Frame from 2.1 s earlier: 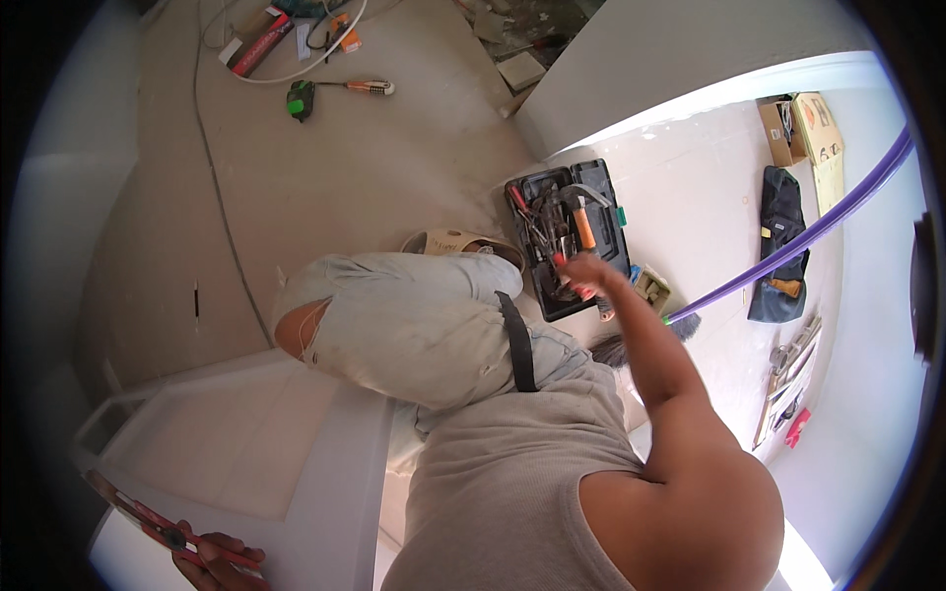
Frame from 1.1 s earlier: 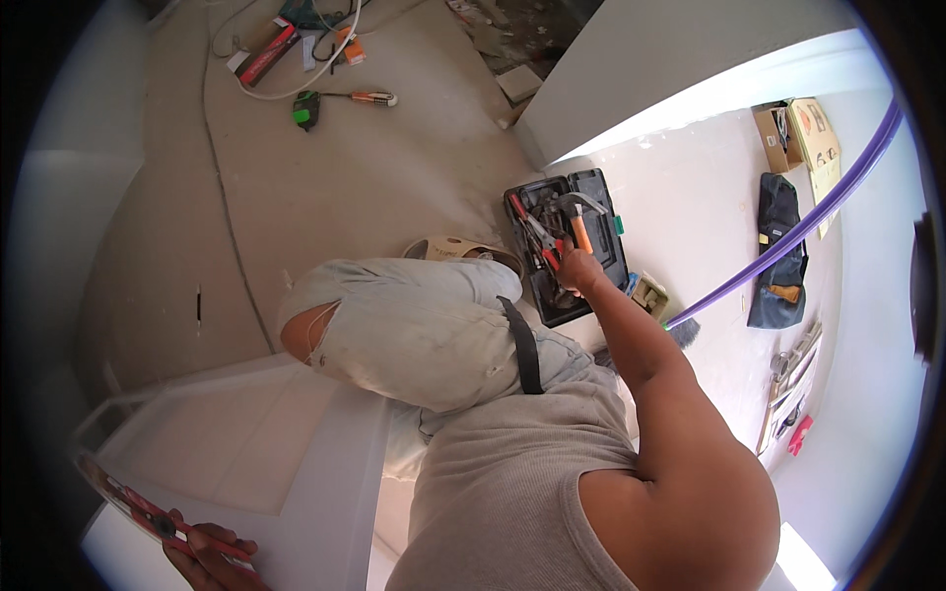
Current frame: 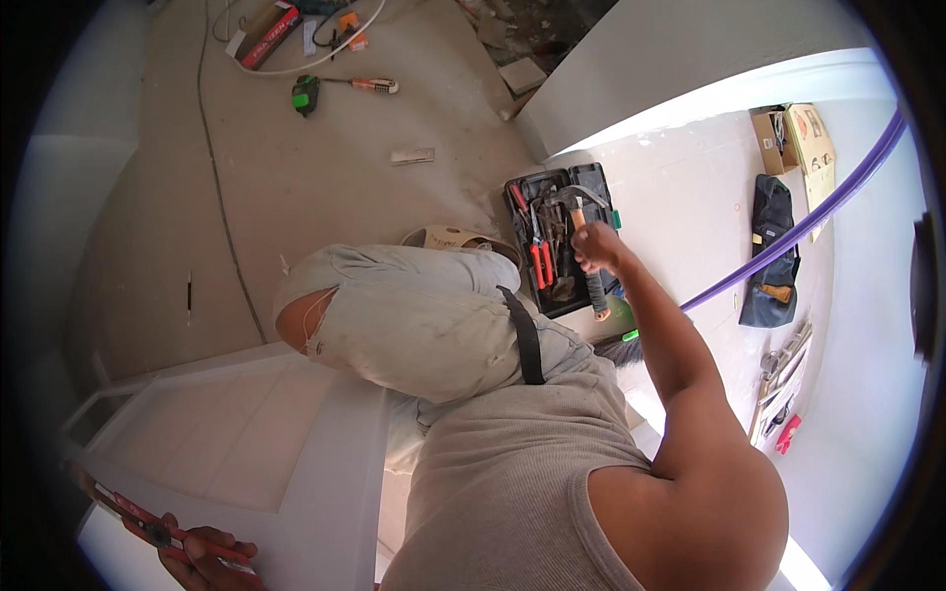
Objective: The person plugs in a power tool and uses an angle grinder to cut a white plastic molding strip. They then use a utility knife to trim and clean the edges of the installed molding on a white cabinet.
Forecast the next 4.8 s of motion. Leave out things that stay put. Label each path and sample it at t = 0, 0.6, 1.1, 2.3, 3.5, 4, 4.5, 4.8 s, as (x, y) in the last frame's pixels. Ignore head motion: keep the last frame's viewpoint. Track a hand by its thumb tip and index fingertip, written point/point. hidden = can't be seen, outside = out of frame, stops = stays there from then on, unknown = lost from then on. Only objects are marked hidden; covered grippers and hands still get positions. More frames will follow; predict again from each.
red utility knife: (151, 525) (149, 526) (148, 529) (148, 528) (146, 526) (146, 532) (153, 538) (157, 544)
red-handled snips: (540, 254) (540, 254) (540, 254) (566, 233) (560, 294) stops
white door panel: (244, 451) (243, 452) (242, 457) (238, 454) (228, 454) (228, 457) (227, 459) (228, 466)
left hand: outside/(149, 541) outside/(154, 540) outside/(166, 531) outside/(159, 534) outside/(158, 536) outside/(166, 535) (225, 588)/(171, 534) (206, 567)/(171, 526)
right hand: (569, 241)/(569, 250) (577, 305)/(559, 292) (550, 276)/(554, 268) (573, 233)/(583, 227) (534, 182)/(544, 188) (551, 215)/(552, 226) (555, 276)/(557, 270) (562, 300)/(574, 303)

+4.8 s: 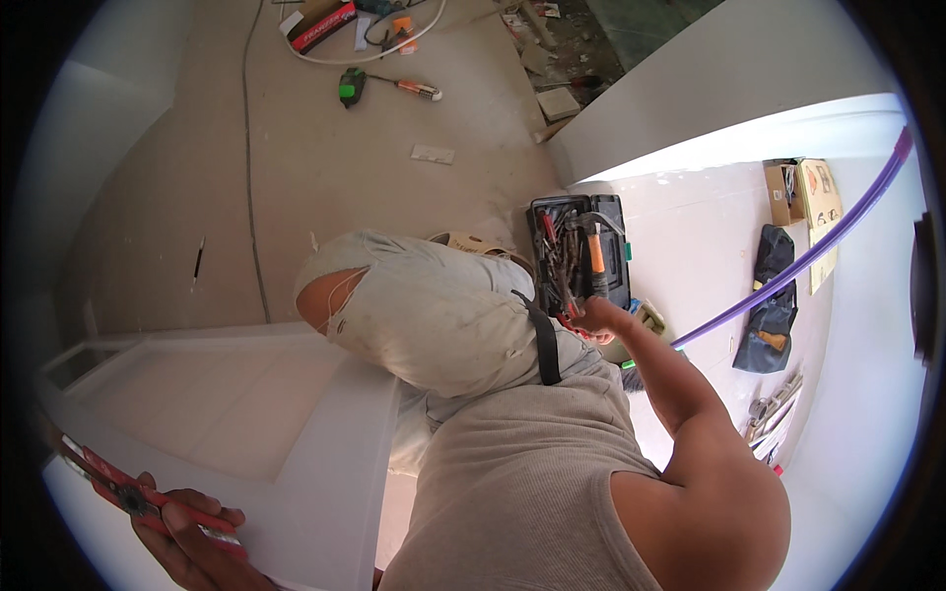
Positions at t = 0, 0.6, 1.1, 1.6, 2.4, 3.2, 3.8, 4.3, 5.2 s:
red utility knife: (127, 491) (144, 450) (146, 419) (119, 386) (142, 425) (159, 439) (160, 438) (154, 429) (109, 423)
white door panel: (229, 421) (210, 476) (181, 507) (193, 529) (178, 516) (171, 457) (161, 522) (170, 499) (162, 494)
left hand: (181, 526)/(147, 475) (190, 484)/(191, 468) (213, 462)/(199, 463) (213, 497)/(211, 492) (228, 518)/(206, 510) (167, 474)/(178, 445) (241, 554)/(207, 540) (267, 548)/(278, 536) (265, 545)/(282, 540)
right hand: (573, 322)/(584, 327) (483, 189)/(484, 184) (165, 447)/(163, 418) (92, 400)/(111, 386) (147, 431)/(134, 412) (167, 433)/(156, 428) (166, 430)/(157, 428) (156, 421)/(150, 423) (116, 443)/(119, 407)

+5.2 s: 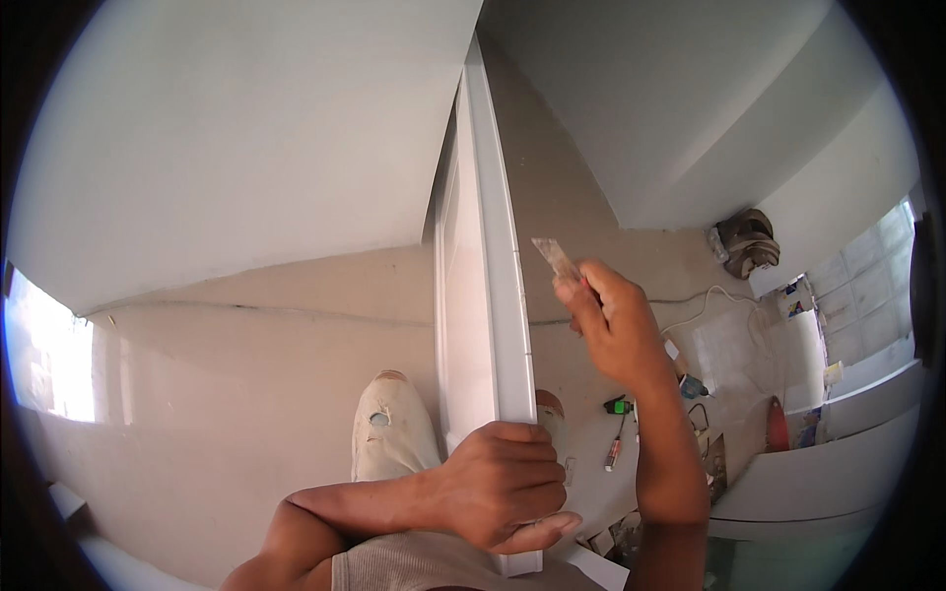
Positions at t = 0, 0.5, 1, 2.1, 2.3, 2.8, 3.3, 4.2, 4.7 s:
red utility knife: (573, 281) (539, 255) (545, 267) (550, 280) (540, 269) (531, 255) (533, 257) (542, 266) (537, 268)
left hand: (569, 512)/(525, 502) (577, 566)/(551, 530) (589, 572)/(550, 547) (588, 573)/(551, 556) (587, 564)/(548, 546) (584, 579)/(553, 558) (592, 585)/(555, 568) (590, 574)/(551, 558) (588, 576)/(551, 559)
right hand: (562, 283)/(574, 298) (536, 243)/(557, 277) (544, 253)/(568, 292) (543, 259)/(569, 301) (538, 253)/(567, 296) (535, 246)/(562, 292) (537, 248)/(561, 293) (545, 255)/(574, 303) (537, 251)/(565, 296)

